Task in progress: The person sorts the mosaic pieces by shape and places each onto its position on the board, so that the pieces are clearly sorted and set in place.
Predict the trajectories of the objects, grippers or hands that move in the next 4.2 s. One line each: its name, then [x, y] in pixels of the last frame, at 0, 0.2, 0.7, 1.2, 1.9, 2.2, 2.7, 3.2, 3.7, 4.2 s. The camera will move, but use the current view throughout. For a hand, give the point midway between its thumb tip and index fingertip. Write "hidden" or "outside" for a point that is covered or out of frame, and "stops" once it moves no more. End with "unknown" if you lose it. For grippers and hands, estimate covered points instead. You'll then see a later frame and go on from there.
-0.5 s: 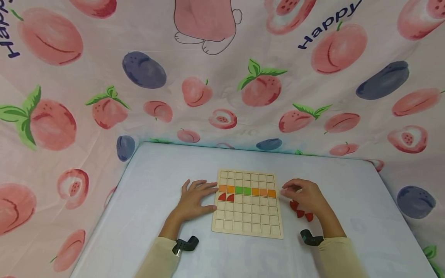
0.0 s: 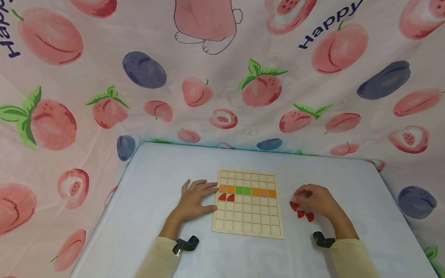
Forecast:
red quarter-circle mosaic piece: [296, 201] [296, 201] [297, 202] [300, 203] [301, 200] [296, 196] [276, 191] [252, 192] [240, 195] [239, 198]
right hand: [294, 197] [296, 199] [298, 202] [299, 203] [298, 200] [294, 193] [275, 190] [255, 190] [244, 193] [243, 195]

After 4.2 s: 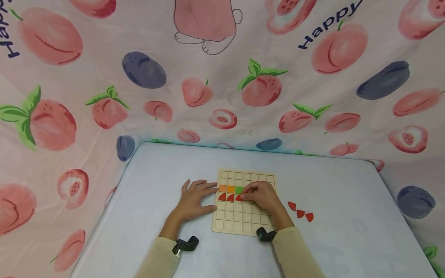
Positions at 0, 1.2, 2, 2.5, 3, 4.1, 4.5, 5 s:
right hand: [243, 195] [242, 197] [242, 198] [248, 198] [273, 193] [292, 205] [289, 202] [290, 201]

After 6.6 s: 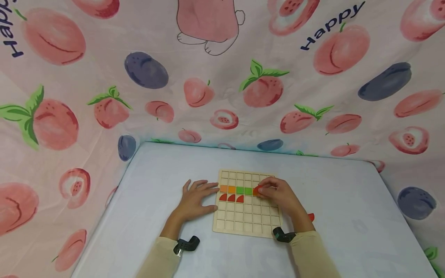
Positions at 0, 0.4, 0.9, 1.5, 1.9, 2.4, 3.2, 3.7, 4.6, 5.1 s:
red quarter-circle mosaic piece: [257, 191] [250, 192] [250, 195] [248, 200] stops
right hand: [259, 188] [252, 189] [253, 192] [251, 197] [251, 198] [251, 199] [252, 199] [256, 199] [292, 198] [307, 212]

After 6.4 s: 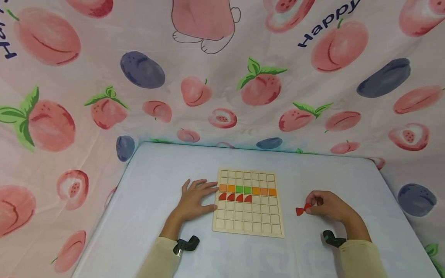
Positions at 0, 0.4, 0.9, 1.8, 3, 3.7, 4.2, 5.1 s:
red quarter-circle mosaic piece: [308, 206] [306, 203] [298, 199] [274, 197] [256, 200] stops
right hand: [306, 208] [303, 201] [294, 197] [275, 195] [260, 197] [260, 197] [260, 199] [268, 197]

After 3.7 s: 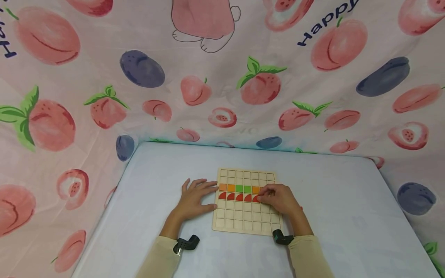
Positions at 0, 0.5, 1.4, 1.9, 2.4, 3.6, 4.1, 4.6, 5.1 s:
red quarter-circle mosaic piece: [302, 208] [302, 208] [302, 208] [302, 208] [299, 211] [290, 202] [281, 198] [270, 198] [265, 198]
right hand: [260, 196] [260, 198] [267, 196] [290, 200] [297, 209] [287, 201] [277, 195] [270, 195] [267, 194]

